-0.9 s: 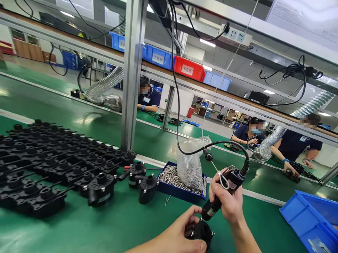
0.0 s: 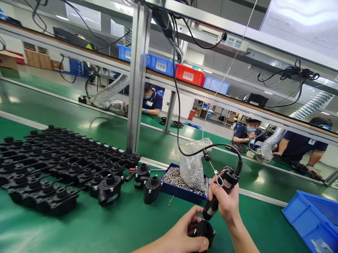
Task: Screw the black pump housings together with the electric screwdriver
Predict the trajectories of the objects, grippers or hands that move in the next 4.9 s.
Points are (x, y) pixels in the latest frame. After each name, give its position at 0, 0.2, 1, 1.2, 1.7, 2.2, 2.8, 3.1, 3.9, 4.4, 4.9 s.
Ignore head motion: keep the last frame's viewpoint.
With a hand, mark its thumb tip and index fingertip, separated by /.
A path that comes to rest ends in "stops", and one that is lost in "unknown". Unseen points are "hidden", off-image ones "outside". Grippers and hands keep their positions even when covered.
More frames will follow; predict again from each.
black electric screwdriver: (220, 194) (223, 195) (222, 197) (218, 196) (217, 197) (215, 189) (220, 197) (233, 187) (221, 187) (222, 188) (222, 190)
black pump housing: (203, 234) (200, 234) (193, 219) stops
left hand: (206, 252)/(207, 220) (205, 245)/(206, 214) (198, 247)/(199, 199) (199, 247)/(200, 201) (200, 245)/(199, 203) unknown
right hand: (211, 182)/(214, 186) (216, 180)/(217, 183) (212, 187)/(213, 184) (204, 192)/(207, 190) (206, 194)/(207, 192) (192, 192)/(205, 191) (210, 192)/(213, 188) (225, 178)/(227, 177) (209, 181)/(213, 181) stops

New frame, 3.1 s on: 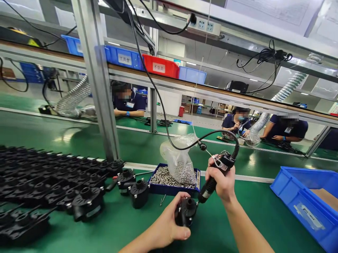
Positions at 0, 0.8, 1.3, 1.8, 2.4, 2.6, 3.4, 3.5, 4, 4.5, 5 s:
black electric screwdriver: (217, 176) (206, 177) (207, 178) (207, 180) (205, 188) (204, 187) (199, 192) (200, 191) (199, 192) (199, 192) (247, 177)
black pump housing: (185, 212) (186, 213) (185, 212) (186, 212) (195, 226) (195, 225) (194, 227) (194, 227) (194, 226) (194, 227) (194, 220)
left hand: (192, 239)/(190, 202) (192, 236)/(190, 204) (192, 236)/(191, 204) (191, 237)/(192, 203) outside/(203, 212) outside/(204, 209) outside/(207, 207) outside/(206, 206) outside/(206, 200) outside/(205, 205) (201, 232)/(197, 203)
right hand: (208, 168)/(211, 167) (194, 174)/(198, 173) (197, 174)/(200, 173) (197, 174)/(200, 173) (197, 180)/(200, 176) (194, 182)/(198, 176) (185, 191)/(188, 187) (187, 190)/(190, 184) (185, 191)/(188, 189) (187, 190)/(190, 187) (252, 162)/(251, 158)

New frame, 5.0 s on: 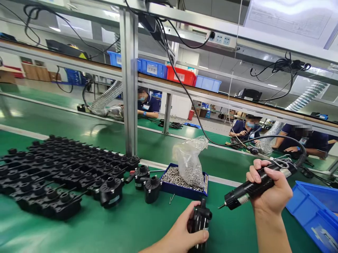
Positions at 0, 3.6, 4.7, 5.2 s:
black pump housing: (111, 192) hidden hidden (97, 200)

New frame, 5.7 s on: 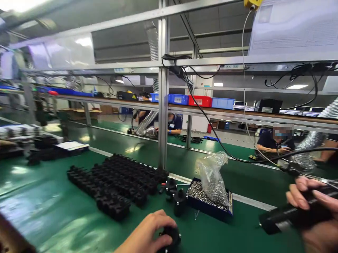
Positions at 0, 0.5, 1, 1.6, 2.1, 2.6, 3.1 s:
black electric screwdriver: (301, 211) (255, 206) (249, 201) (244, 202) (245, 203) (245, 205) (240, 207)
black pump housing: (169, 239) (219, 235) (224, 241) (224, 242) (224, 241) (224, 240) (225, 250)
left hand: (170, 238)/(176, 227) (221, 240)/(221, 214) (230, 249)/(227, 228) (230, 249)/(225, 233) (231, 246)/(225, 233) (230, 244)/(226, 232) outside/(235, 236)
right hand: (310, 185)/(302, 191) (248, 193)/(249, 189) (240, 192)/(243, 189) (234, 197)/(237, 194) (234, 199)/(237, 199) (234, 199)/(236, 199) (232, 200)/(233, 196)

